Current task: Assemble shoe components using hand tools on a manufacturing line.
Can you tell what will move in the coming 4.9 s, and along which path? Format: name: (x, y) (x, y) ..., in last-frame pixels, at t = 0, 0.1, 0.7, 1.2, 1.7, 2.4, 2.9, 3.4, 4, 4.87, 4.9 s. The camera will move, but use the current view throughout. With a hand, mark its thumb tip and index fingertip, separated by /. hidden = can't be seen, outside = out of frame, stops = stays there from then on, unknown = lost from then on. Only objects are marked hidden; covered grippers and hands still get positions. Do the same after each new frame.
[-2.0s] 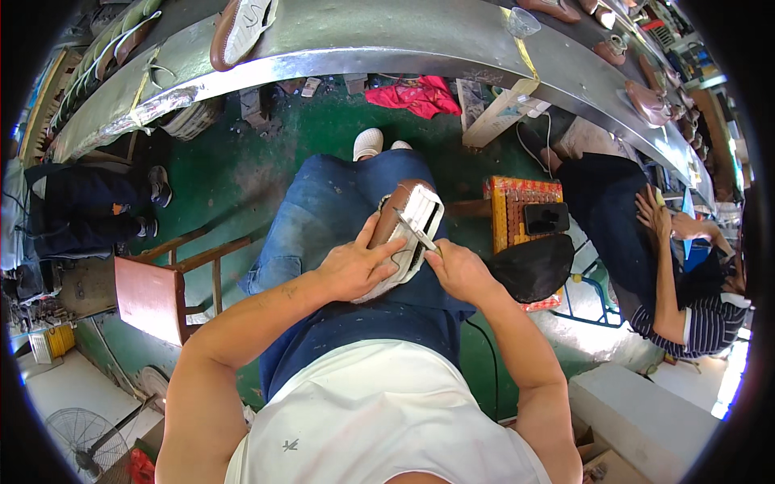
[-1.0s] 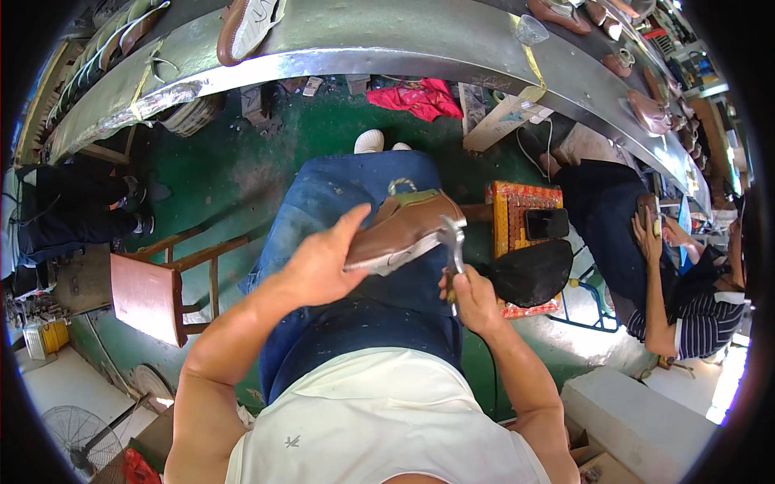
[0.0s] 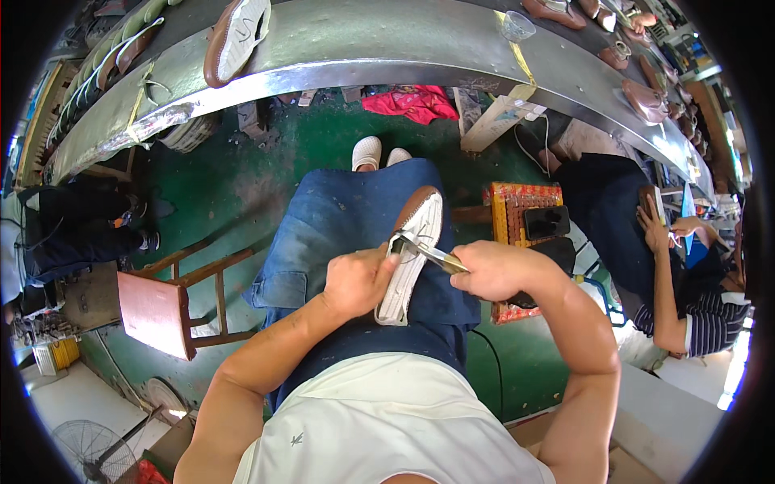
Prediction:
brown leather shoe on last: (409, 254) (401, 252) (387, 242) (388, 237) (392, 242) (395, 246) (383, 243) (377, 186) (377, 186) (389, 238) (390, 238)
metal lasting pliers: (431, 254) (426, 250) (420, 254) (404, 252) (444, 245) (411, 229) (426, 240) (448, 233) (448, 238) (447, 246) (445, 251)
left hand: (387, 254)/(382, 253) (373, 232)/(381, 232) (385, 230)/(384, 208) (382, 238)/(378, 204) (390, 238)/(400, 213) (397, 243)/(381, 214) (376, 233)/(372, 209) (201, 86)/(212, 77) (197, 97)/(201, 91) (375, 246)/(376, 229) (370, 248)/(372, 230)
right hand: (451, 283)/(461, 276) (440, 278)/(452, 270) (426, 273)/(432, 255) (401, 275)/(408, 275) (441, 263)/(435, 274) (421, 249)/(435, 251) (433, 260)/(441, 269) (450, 251)/(457, 252) (451, 220)/(456, 226) (446, 278)/(449, 271) (448, 281)/(448, 274)

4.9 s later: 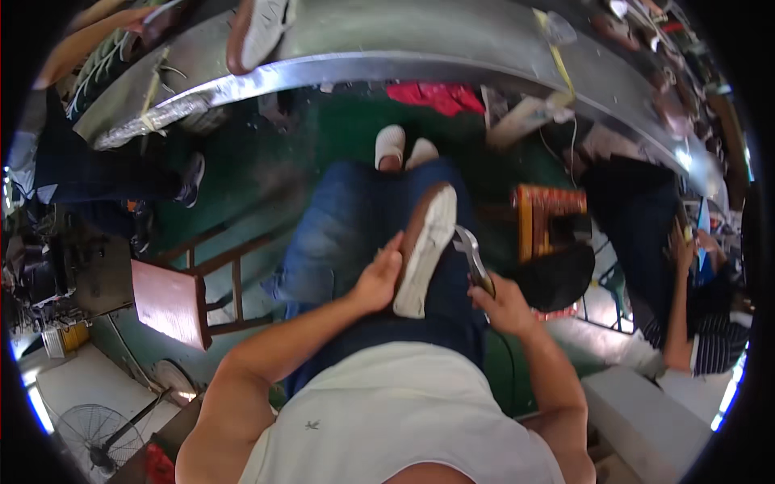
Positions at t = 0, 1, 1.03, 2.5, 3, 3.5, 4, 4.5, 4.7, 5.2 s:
brown leather shoe on last: (425, 249) (434, 265) (433, 265) (414, 267) (404, 235) (396, 253) (407, 271) (450, 138) (495, 17) outside
brown leather shoe on last: (259, 31) (259, 31) (259, 31) (259, 31) (259, 31) (259, 31) (259, 31) (259, 31) (277, 21) (272, 37)
metal lasting pliers: (473, 263) (459, 261) (456, 265) (447, 258) (482, 265) (459, 301) (454, 296) (450, 291) stops
left hand: (401, 254)/(402, 235) (422, 279)/(405, 244) (422, 278)/(404, 243) (419, 272)/(427, 236) (354, 185)/(408, 183) (359, 212)/(407, 211) (379, 220)/(420, 233) (389, 167)/(371, 120) (286, 58)/(247, 27) (267, 50)/(240, 34)
right hand: (474, 293)/(475, 285) (465, 300)/(467, 301) (462, 294)/(462, 295) (463, 286)/(464, 279) (486, 281)/(474, 289) (433, 335)/(449, 287) (404, 305)/(425, 259) (509, 193)/(483, 151) (542, 43)/(518, 29) outside/(529, 3)

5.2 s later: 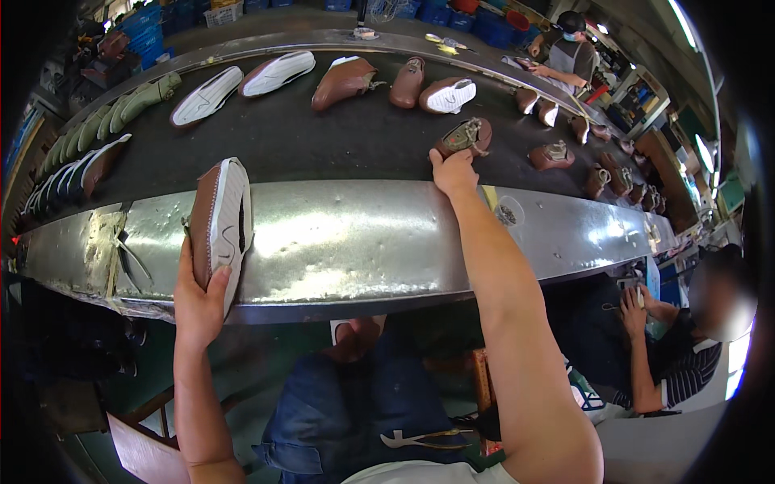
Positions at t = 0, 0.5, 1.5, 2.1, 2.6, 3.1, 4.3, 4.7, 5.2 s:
brown leather shoe on last: (222, 232) (243, 310) (370, 437) (350, 453) (345, 450) (349, 445) (370, 430) (386, 424) (389, 426)
metal lasting pliers: (423, 440) (423, 440) (445, 447) (386, 462) (368, 437) (379, 443) (402, 446) (431, 435) (404, 441)
left hand: (222, 269)/(190, 237) (236, 386)/(209, 340) (376, 425)/(365, 384) (331, 449)/(320, 417) (322, 442)/(321, 413) (325, 428)/(322, 406) (347, 456)/(340, 427) (373, 460)/(363, 418) (361, 436)/(370, 420)
right hand: (435, 152)/(471, 151) (420, 445)/(426, 414) (445, 474)/(442, 466) (388, 480)/(384, 479) (381, 460)/(381, 448) (390, 474)/(388, 462) (386, 449)/(390, 442) (436, 458)/(438, 447) (427, 456)/(430, 445)

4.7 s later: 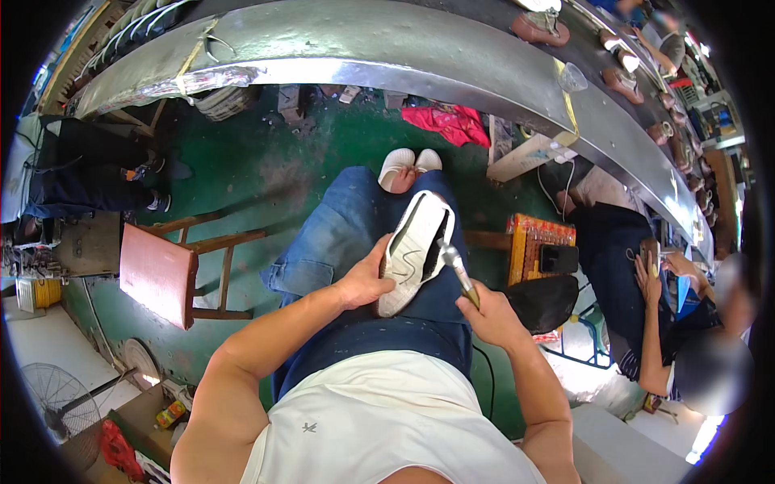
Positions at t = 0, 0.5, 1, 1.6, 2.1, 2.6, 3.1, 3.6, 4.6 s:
metal lasting pliers: (460, 272) (430, 268) (427, 267) (453, 258) (438, 234) (422, 263) (432, 272) (475, 281) (449, 266)
left hand: (391, 285)/(395, 236) (389, 245)/(400, 243) (384, 231)/(391, 234) (409, 255)/(416, 225) (402, 263)/(396, 229) (394, 273)/(386, 247) (394, 293)/(387, 237) (443, 223)/(428, 183) (418, 236)/(409, 240)
right hand: (460, 298)/(463, 289) (451, 290)/(457, 279) (436, 290)/(440, 265) (458, 280)/(461, 279) (443, 253)/(449, 259) (431, 282)/(432, 283) (436, 293)/(437, 294) (466, 304)/(464, 300) (452, 286)/(447, 286)

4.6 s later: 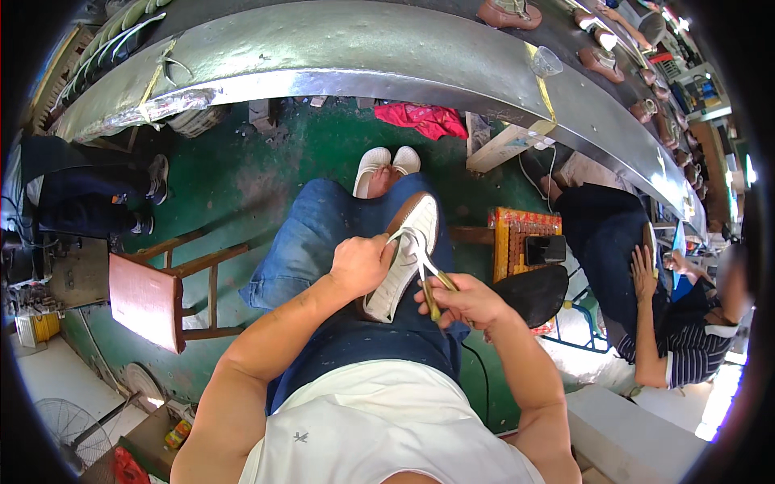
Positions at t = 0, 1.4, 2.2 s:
metal lasting pliers: (426, 271) (409, 268) (425, 215)
left hand: (393, 243)/(385, 247) (390, 224)/(393, 223) (407, 235)/(394, 229)
right hand: (431, 292)/(427, 291) (403, 279)/(397, 282) (433, 235)/(440, 250)

